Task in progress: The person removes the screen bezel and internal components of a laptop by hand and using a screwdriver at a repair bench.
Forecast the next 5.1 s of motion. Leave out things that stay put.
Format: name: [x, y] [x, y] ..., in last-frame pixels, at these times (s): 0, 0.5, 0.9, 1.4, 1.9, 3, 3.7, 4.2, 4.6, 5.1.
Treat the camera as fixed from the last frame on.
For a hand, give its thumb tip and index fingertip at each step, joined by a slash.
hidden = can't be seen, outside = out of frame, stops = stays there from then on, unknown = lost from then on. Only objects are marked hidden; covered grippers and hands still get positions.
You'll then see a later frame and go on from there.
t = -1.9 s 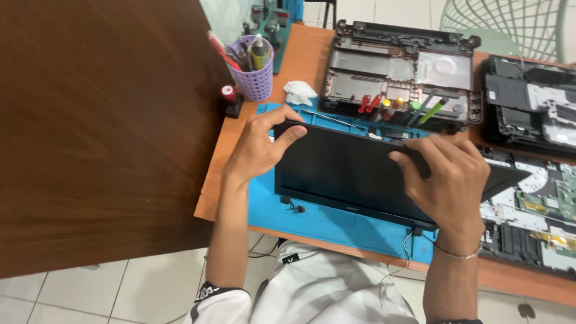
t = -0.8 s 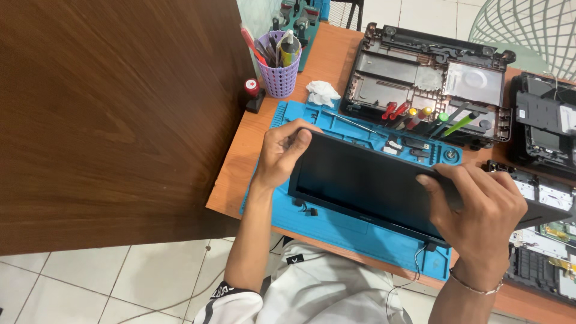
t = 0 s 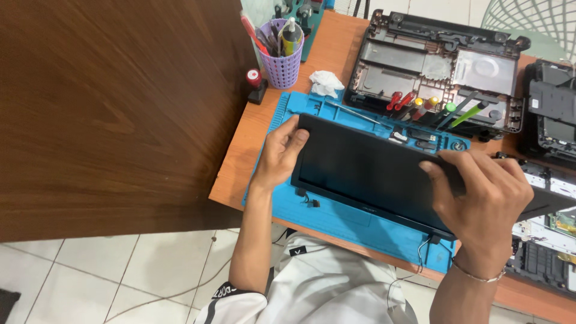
black Acer laptop screen assembly: [391, 178] [390, 172] [387, 171] [388, 171] [387, 173] [391, 156] [381, 187] [382, 186] [380, 185] [387, 183]
left hand: [306, 133]/[313, 133] [301, 140]/[306, 147] [297, 148]/[294, 161] [298, 159]/[288, 170] [296, 171]/[289, 174] [292, 172]/[294, 163] [277, 197]/[287, 183] [285, 182]/[283, 179] [282, 171]/[281, 170] [283, 162]/[282, 158]
right hand: [425, 159]/[444, 158] [422, 153]/[442, 152] [421, 151]/[440, 149] [421, 149]/[439, 152] [422, 153]/[442, 154] [472, 199]/[467, 197] [482, 206]/[465, 193] [488, 205]/[474, 201] [535, 258]/[530, 247] [323, 180]/[329, 166]

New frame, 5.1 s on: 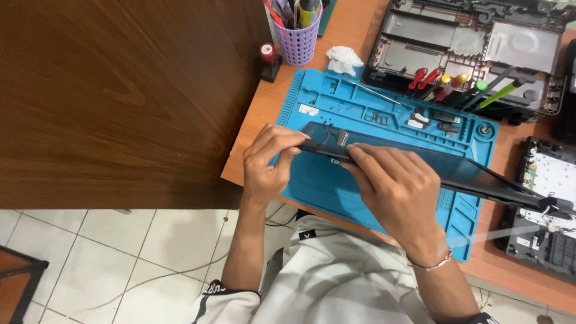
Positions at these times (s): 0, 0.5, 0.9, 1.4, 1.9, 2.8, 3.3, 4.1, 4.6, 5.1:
black Acer laptop screen assembly: [414, 167] [415, 164] [416, 163] [416, 162] [418, 157] [424, 152] [432, 152] [433, 150] [422, 152] [426, 153]
left hand: [303, 143]/[302, 139] [314, 160]/[312, 135] [318, 151]/[314, 139] [302, 147]/[296, 142] [332, 150]/[334, 141] [368, 154]/[372, 150] [416, 162]/[430, 157] [446, 170]/[457, 165] [487, 187]/[504, 176] [520, 195]/[535, 188]
right hand: [345, 162]/[352, 148] [351, 163]/[351, 151] [351, 165]/[351, 152] [352, 163]/[350, 149] [355, 157]/[357, 143] [413, 165]/[417, 151] [443, 168]/[454, 159] [547, 206]/outside [520, 197]/[533, 184] [539, 206]/[540, 189]

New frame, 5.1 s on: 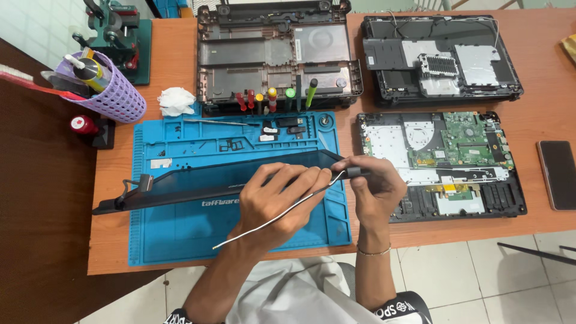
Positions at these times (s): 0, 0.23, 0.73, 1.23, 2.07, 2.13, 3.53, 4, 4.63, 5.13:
black Acer laptop screen assembly: [239, 176] [237, 177] [237, 179] [239, 179] [242, 181] [241, 182] [251, 211] [261, 202] [258, 206] [250, 180]
left hand: [321, 182]/[324, 174] [320, 182]/[323, 173] [321, 184]/[323, 175] [321, 188]/[325, 176] [315, 191]/[324, 180] [314, 191]/[324, 180] [307, 271]/[314, 261] [283, 260]/[287, 248] [163, 210]/[170, 215] [146, 193]/[157, 197]
right hand: [354, 177]/[354, 159] [360, 177]/[361, 166] [361, 178]/[362, 169] [352, 181]/[347, 169] [359, 184]/[358, 179] [358, 184]/[358, 179] [330, 199]/[326, 200] [337, 196]/[334, 190] [345, 195]/[338, 189] [331, 212]/[334, 191]

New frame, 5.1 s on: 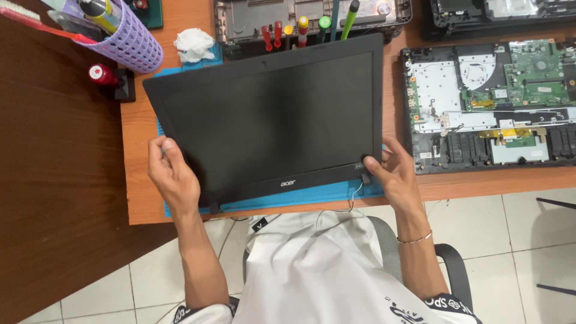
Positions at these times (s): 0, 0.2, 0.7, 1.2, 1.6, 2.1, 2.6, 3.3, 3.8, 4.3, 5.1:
black Acer laptop screen assembly: [275, 124] [281, 120] [281, 117] [279, 119] [285, 136] [297, 153] [283, 152] [286, 133] [282, 120] [287, 115] [302, 120]
left hand: [166, 140]/[178, 145] [168, 136]/[179, 140] [168, 130]/[178, 135] [167, 133]/[178, 139] [177, 136]/[186, 150] [193, 130]/[197, 154] [169, 114]/[184, 124] [200, 142]/[191, 122] [204, 128]/[191, 113] [213, 127]/[195, 112] [407, 127]/[423, 108]
right hand: [365, 159]/[368, 136] [355, 168]/[375, 135] [361, 165]/[369, 135] [375, 154]/[370, 142] [386, 124]/[374, 124] [401, 105]/[387, 99] [376, 113]/[363, 102] [371, 117]/[369, 104] [361, 110]/[370, 88] [355, 130]/[370, 101] [515, 142]/[534, 125]

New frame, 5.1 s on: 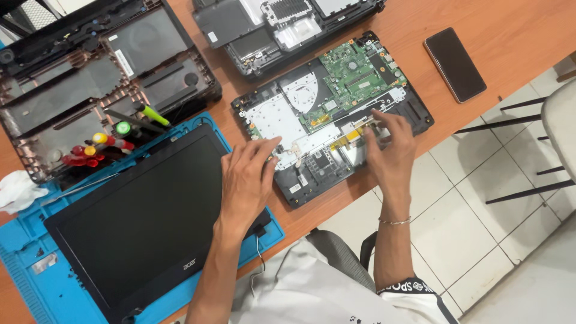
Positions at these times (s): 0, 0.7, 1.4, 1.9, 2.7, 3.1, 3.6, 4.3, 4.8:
thin metal hinge bracket: [347, 121] [338, 126] [339, 128] [342, 127] [340, 131] [359, 112] stops
left hand: [274, 160]/[278, 139] [277, 152]/[283, 148] [277, 150]/[282, 147] [278, 157]/[283, 151] [282, 162]/[286, 154] [242, 174]/[244, 166] [209, 262]/[196, 239] [196, 267]/[181, 250] [195, 263]/[180, 248]
right hand: [367, 129]/[372, 111] [379, 109]/[385, 91] [389, 106]/[391, 88] [395, 103]/[397, 85] [383, 106]/[385, 87] [326, 137]/[326, 120] [249, 258]/[222, 228] [242, 236]/[224, 214] [243, 239]/[229, 218]

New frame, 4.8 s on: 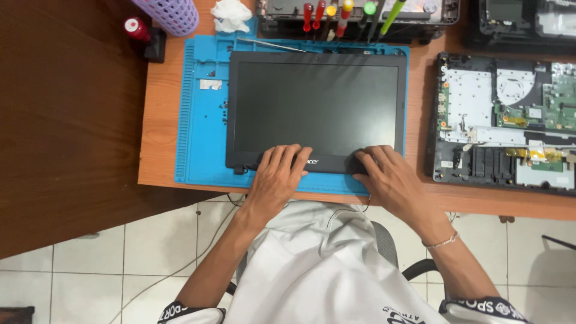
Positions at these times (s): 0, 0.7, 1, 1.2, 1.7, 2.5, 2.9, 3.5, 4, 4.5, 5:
left hand: [306, 170]/[308, 149] [291, 171]/[296, 148] [295, 171]/[298, 147] [310, 175]/[312, 146] [330, 172]/[330, 139] [323, 171]/[335, 142] [318, 171]/[335, 146] [318, 168]/[339, 153] [319, 169]/[334, 151] [333, 174]/[323, 151] [336, 163]/[322, 154]
right hand: [356, 179]/[360, 154] [360, 178]/[366, 154] [368, 182]/[378, 152] [372, 182]/[374, 144] [370, 182]/[367, 132] [371, 181]/[365, 127] [367, 177]/[375, 130] [371, 180]/[369, 145] [353, 178]/[353, 142] [351, 177]/[354, 152] [380, 172]/[397, 136]

